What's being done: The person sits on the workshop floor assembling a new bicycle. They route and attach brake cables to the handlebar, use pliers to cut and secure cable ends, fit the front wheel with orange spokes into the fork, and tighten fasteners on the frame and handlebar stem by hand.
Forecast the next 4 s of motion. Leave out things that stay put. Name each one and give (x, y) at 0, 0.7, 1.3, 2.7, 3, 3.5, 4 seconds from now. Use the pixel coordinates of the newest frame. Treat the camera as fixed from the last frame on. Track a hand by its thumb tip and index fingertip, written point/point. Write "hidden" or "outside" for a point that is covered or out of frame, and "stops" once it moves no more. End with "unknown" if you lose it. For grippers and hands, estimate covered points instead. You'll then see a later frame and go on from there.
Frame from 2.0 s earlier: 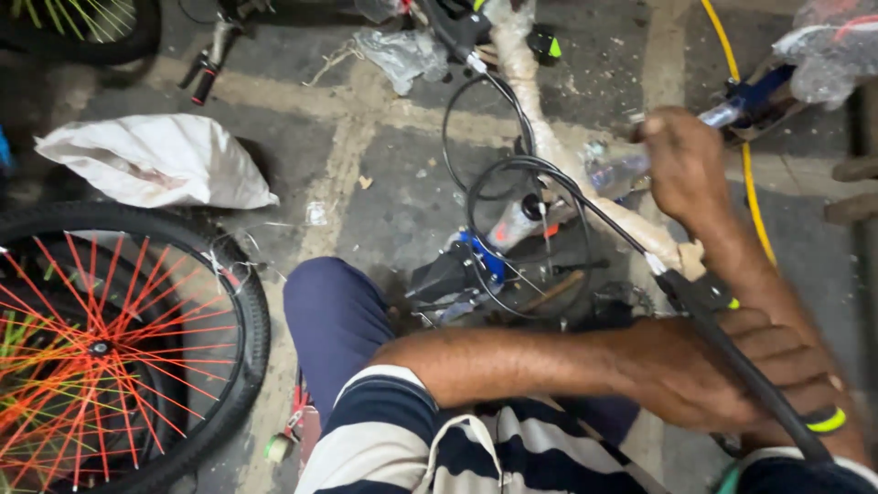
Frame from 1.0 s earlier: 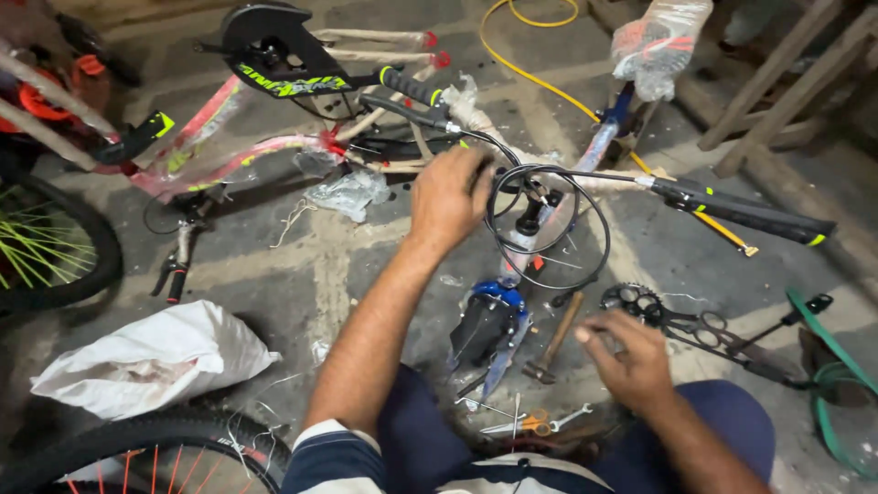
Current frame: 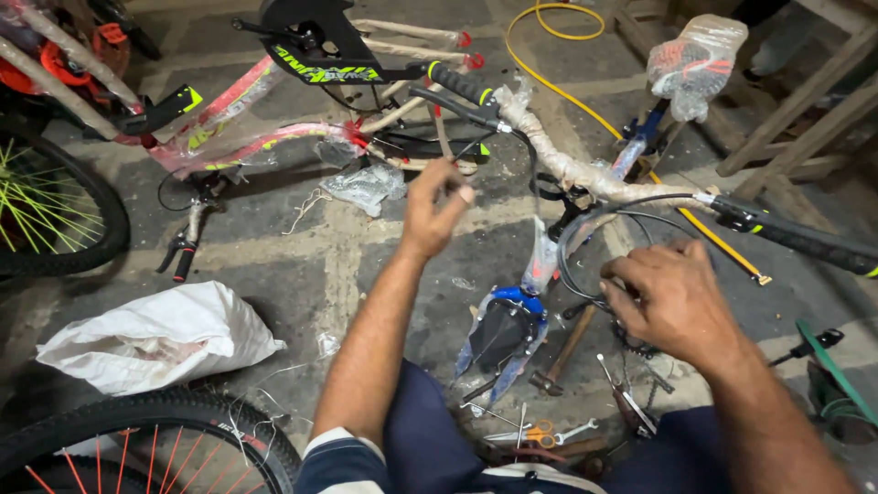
blue bicycle frame with fork and wrapped handlebar: (543, 257) (543, 257) (561, 233) (555, 258) stops
black brake cable: (473, 148) (509, 184) (525, 170) (582, 218) (585, 226) stops
left hand: (472, 191)/(462, 191) (493, 186)/(476, 194) (542, 214)/(532, 190) (505, 134)/(507, 125) stops
right hand: (603, 289)/(608, 276) (546, 187)/(532, 155) (546, 162)/(561, 149) (514, 134)/(519, 125) stops

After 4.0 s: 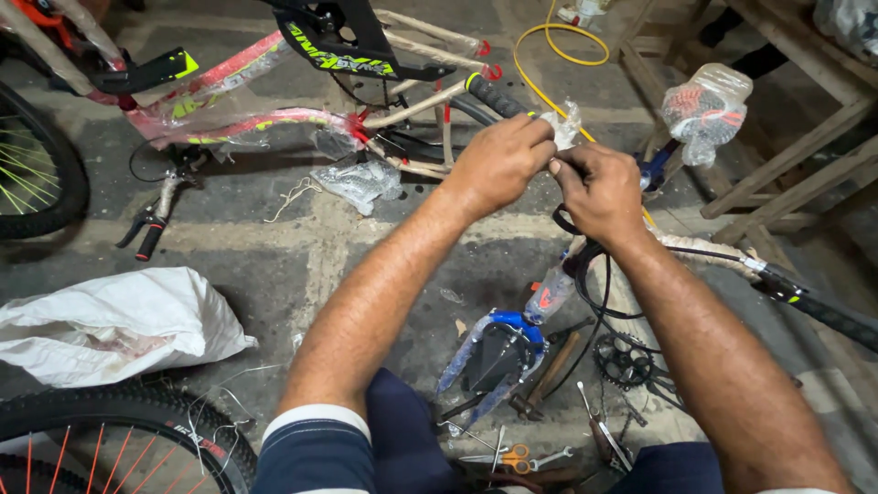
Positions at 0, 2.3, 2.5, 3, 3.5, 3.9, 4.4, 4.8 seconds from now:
blue bicycle frame with fork and wrapped handlebar: (553, 291) (573, 287) (561, 286) (547, 283) (557, 284) (558, 286) (554, 287) (561, 282)
red-handled pliers: hidden (514, 480) (543, 453) (546, 327) (531, 224) (526, 217) (521, 227) (535, 230)
left hand: (541, 164)/(543, 156) (526, 165)/(544, 134) (530, 170)/(545, 141) (526, 168)/(543, 140) (527, 165)/(538, 142) (529, 161)/(539, 141) (530, 160)/(542, 141) (532, 167)/(548, 147)
right hand: (554, 166)/(559, 159) (507, 483)/(494, 467) (559, 451)/(523, 430) (554, 367)/(529, 318) (497, 265)/(522, 222) (492, 245)/(514, 209) (486, 255)/(505, 216) (502, 258)/(520, 219)

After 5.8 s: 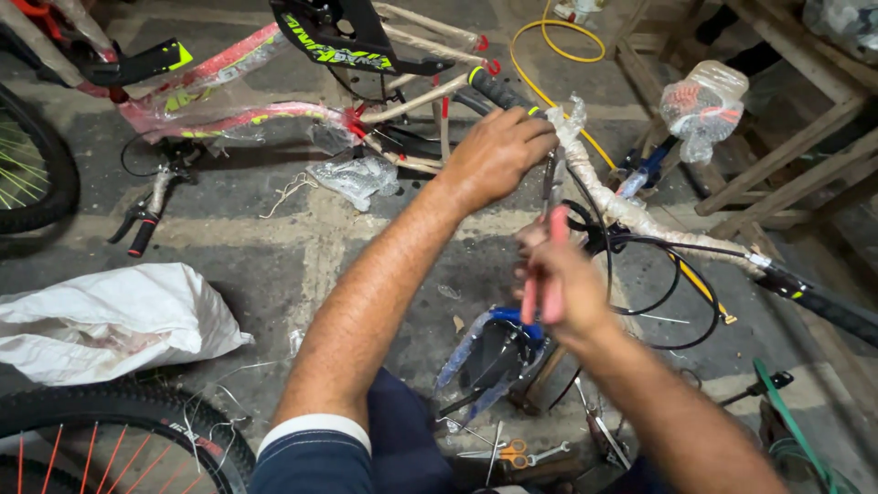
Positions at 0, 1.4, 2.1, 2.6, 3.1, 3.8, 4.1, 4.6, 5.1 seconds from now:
blue bicycle frame with fork and wrapped handlebar: (562, 274) (552, 291) hidden hidden (556, 306) stops
black brake cable: (609, 255) (609, 255) (609, 255) (609, 255) (597, 387) (620, 344) (609, 337) (712, 366) (694, 342)
red-handled pliers: (547, 236) (533, 373) (674, 472) (568, 425) (601, 444) stops
right hand: (532, 239)/(524, 234) (514, 392)/(503, 373) outside/(633, 478) (549, 446)/(552, 430) (566, 480)/(572, 468) (554, 432)/(544, 414) (545, 462)/(542, 458) (587, 372)/(580, 368) (565, 343)/(560, 337)

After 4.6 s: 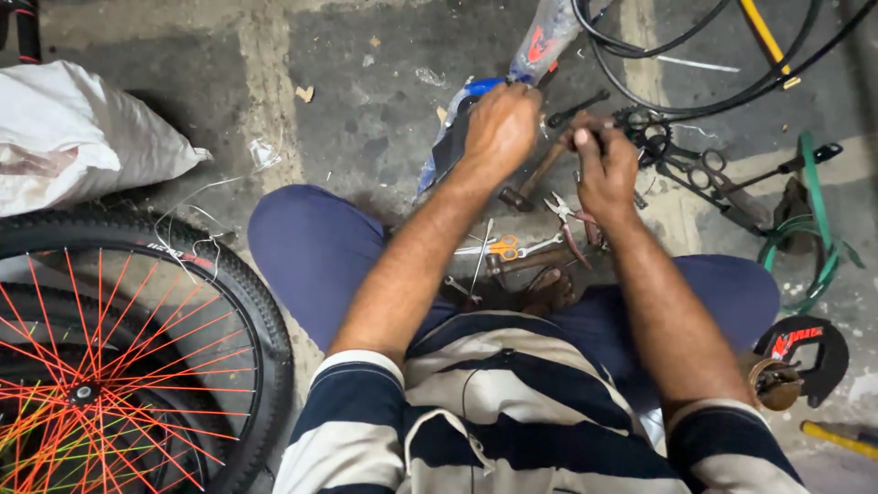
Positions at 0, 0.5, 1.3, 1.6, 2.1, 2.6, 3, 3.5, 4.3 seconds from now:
blue bicycle frame with fork and wrapped handlebar: (546, 38) (546, 38) (524, 79) (539, 53) (546, 47) (549, 45) (547, 49) stops
black brake cable: (755, 93) (736, 70) (694, 96) (694, 96) (694, 92) (695, 97) (684, 100) stops
left hand: (534, 110)/(531, 108) (509, 196)/(499, 193) (514, 160)/(499, 153) (512, 154)/(501, 147) (512, 156)/(497, 145) (512, 154)/(495, 143) (510, 156)/(493, 151) (509, 158)/(493, 155) (510, 163)/(496, 154)
right hand: (582, 133)/(574, 130) (558, 98)/(553, 92) (531, 197)/(537, 181) (532, 186)/(536, 172) (545, 148)/(527, 128) (547, 136)/(527, 124) (544, 136)/(529, 125) (543, 140)/(531, 128) (537, 195)/(529, 187)

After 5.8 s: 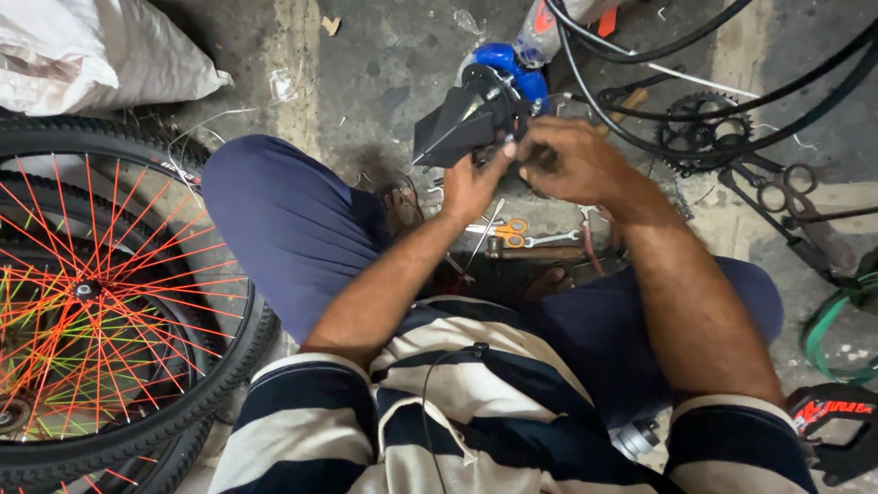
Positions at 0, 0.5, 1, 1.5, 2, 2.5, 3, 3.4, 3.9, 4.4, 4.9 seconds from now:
blue bicycle frame with fork and wrapped handlebar: (546, 23) (546, 21) (545, 23) (556, 11) (555, 2) (556, 4) (552, 8) (548, 13) (537, 8) (538, 10) (545, 11)
black brake cable: (727, 111) (735, 107) (718, 119) (716, 122) (701, 111) (706, 103) (698, 94) (703, 97) (695, 98) (703, 93) (713, 84)
left hand: (506, 149)/(498, 135) (515, 160)/(474, 108) (511, 147)/(480, 93) (514, 158)/(478, 93) (504, 152)/(485, 110) (506, 150)/(477, 100) (507, 153)/(485, 107) (516, 160)/(494, 111) (504, 145)/(494, 133) (502, 144)/(497, 136) (509, 151)/(490, 126)
right hand: (527, 175)/(525, 158) (547, 120)/(531, 108) (543, 127)/(519, 111) (547, 141)/(528, 120) (541, 139)/(532, 125) (545, 133)/(531, 123) (542, 139)/(532, 131) (553, 138)/(532, 127) (539, 132)/(535, 129) stops

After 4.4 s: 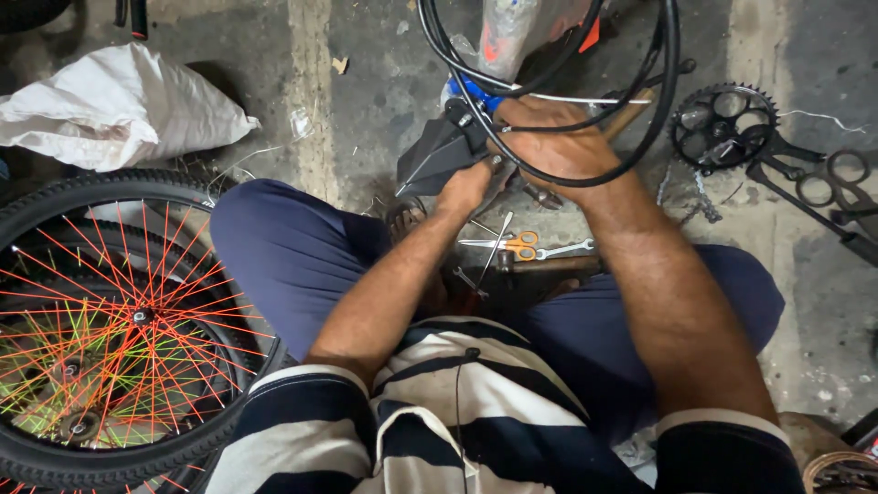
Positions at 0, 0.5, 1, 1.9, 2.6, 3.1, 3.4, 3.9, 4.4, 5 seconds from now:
blue bicycle frame with fork and wrapped handlebar: (506, 30) (507, 32) (519, 28) (532, 25) (539, 2) (532, 7) (522, 24) (454, 166) (462, 176) (581, 45)
black brake cable: (624, 102) (618, 95) (566, 103) (521, 81) stops
left hand: (495, 161)/(492, 153) (497, 168)/(478, 145) (487, 164)/(475, 141) (484, 163)/(467, 134) (491, 148)/(484, 101) (494, 160)/(472, 116) (480, 175)/(461, 131) (494, 180)/(474, 162) (508, 184)/(499, 173) (509, 181)/(494, 147)
right hand: (509, 150)/(502, 144) (509, 149)/(499, 142) (502, 167)/(502, 149) (505, 169)/(516, 146) (499, 154)/(502, 131) (507, 165)/(497, 135) (498, 173)/(497, 158) (531, 178)/(521, 172) (530, 188)/(561, 178) (447, 309)/(455, 300)

